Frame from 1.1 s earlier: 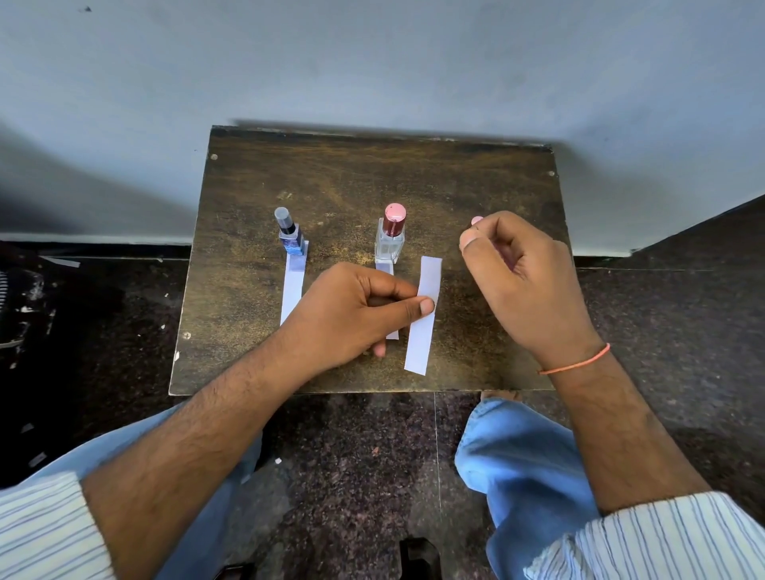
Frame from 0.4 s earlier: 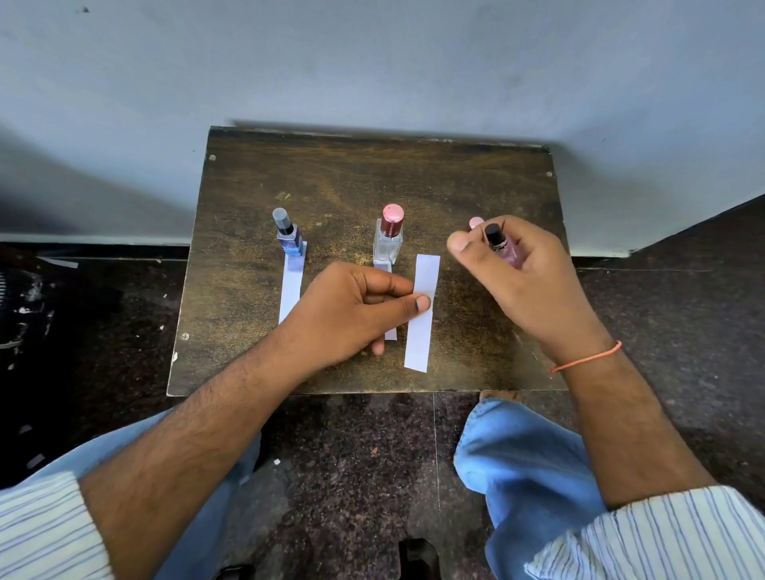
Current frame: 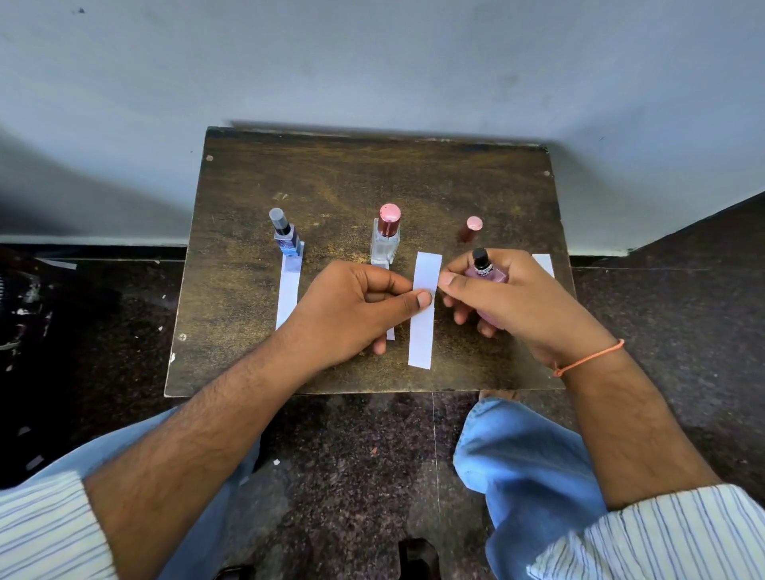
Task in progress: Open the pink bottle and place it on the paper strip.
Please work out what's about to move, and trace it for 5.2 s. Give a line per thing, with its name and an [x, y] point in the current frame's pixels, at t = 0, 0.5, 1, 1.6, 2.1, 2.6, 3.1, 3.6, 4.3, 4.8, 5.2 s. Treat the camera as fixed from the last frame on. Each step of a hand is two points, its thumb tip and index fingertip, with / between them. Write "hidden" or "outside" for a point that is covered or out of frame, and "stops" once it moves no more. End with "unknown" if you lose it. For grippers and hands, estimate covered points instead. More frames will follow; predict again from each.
white paper strip: [424, 311] [444, 301] [460, 296] stops
pink perfume bottle: [489, 279] [496, 277] [493, 269] [509, 260] [451, 286] [441, 286] [414, 288] [412, 299] [419, 303] [422, 304] [429, 290]
shiny pink bottle cap: [470, 230] [470, 230] [470, 230] [470, 230] [470, 230] [470, 230] [470, 230] [471, 222] [441, 253] [445, 267] [450, 252]
left hand: [423, 294]/[421, 306] [428, 294]/[430, 315] [422, 295]/[406, 330] [423, 294]/[404, 329] [431, 312]/[430, 276] [425, 327]/[431, 280] [417, 313]/[411, 296] [400, 325]/[403, 299] [412, 324]/[421, 297] [427, 320]/[433, 311] [431, 309]/[424, 302]
right hand: [443, 279]/[443, 288] [454, 281]/[461, 288] [468, 273]/[496, 291] [477, 267]/[492, 270] [438, 332]/[437, 270] [448, 317]/[440, 258] [459, 266]/[459, 241] [469, 230]/[471, 206] [450, 268]/[446, 233] [446, 278]/[447, 246] [457, 308]/[444, 251]

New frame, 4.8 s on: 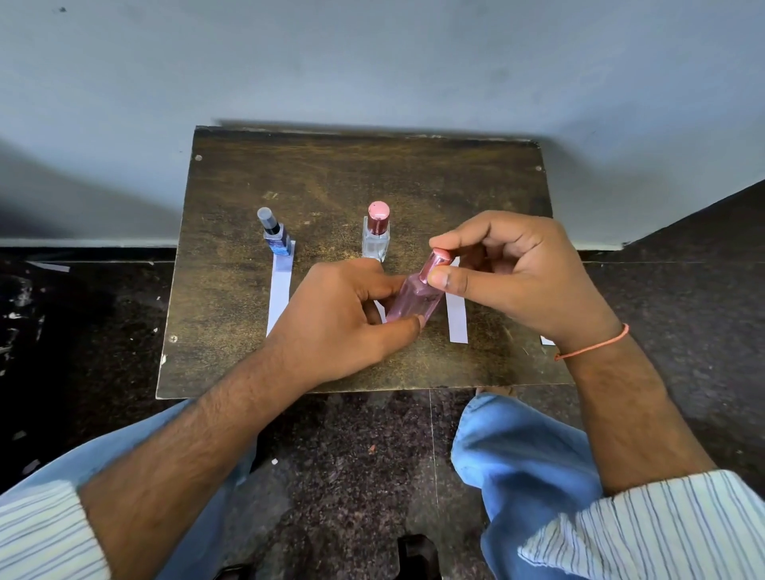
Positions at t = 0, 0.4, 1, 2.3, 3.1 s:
pink perfume bottle: [414, 301] [420, 288] [484, 233] [457, 244] [458, 243]
shiny pink bottle cap: [435, 264] [439, 250] [514, 204] [476, 222] [477, 222]
left hand: [418, 318]/[424, 309] [422, 307]/[415, 300] [428, 336]/[430, 312] [420, 337]/[427, 312] [416, 336]/[424, 311]
right hand: [436, 275]/[437, 243] [447, 305]/[434, 249] [492, 246]/[506, 212] [465, 257]/[471, 216] [513, 244]/[524, 210]

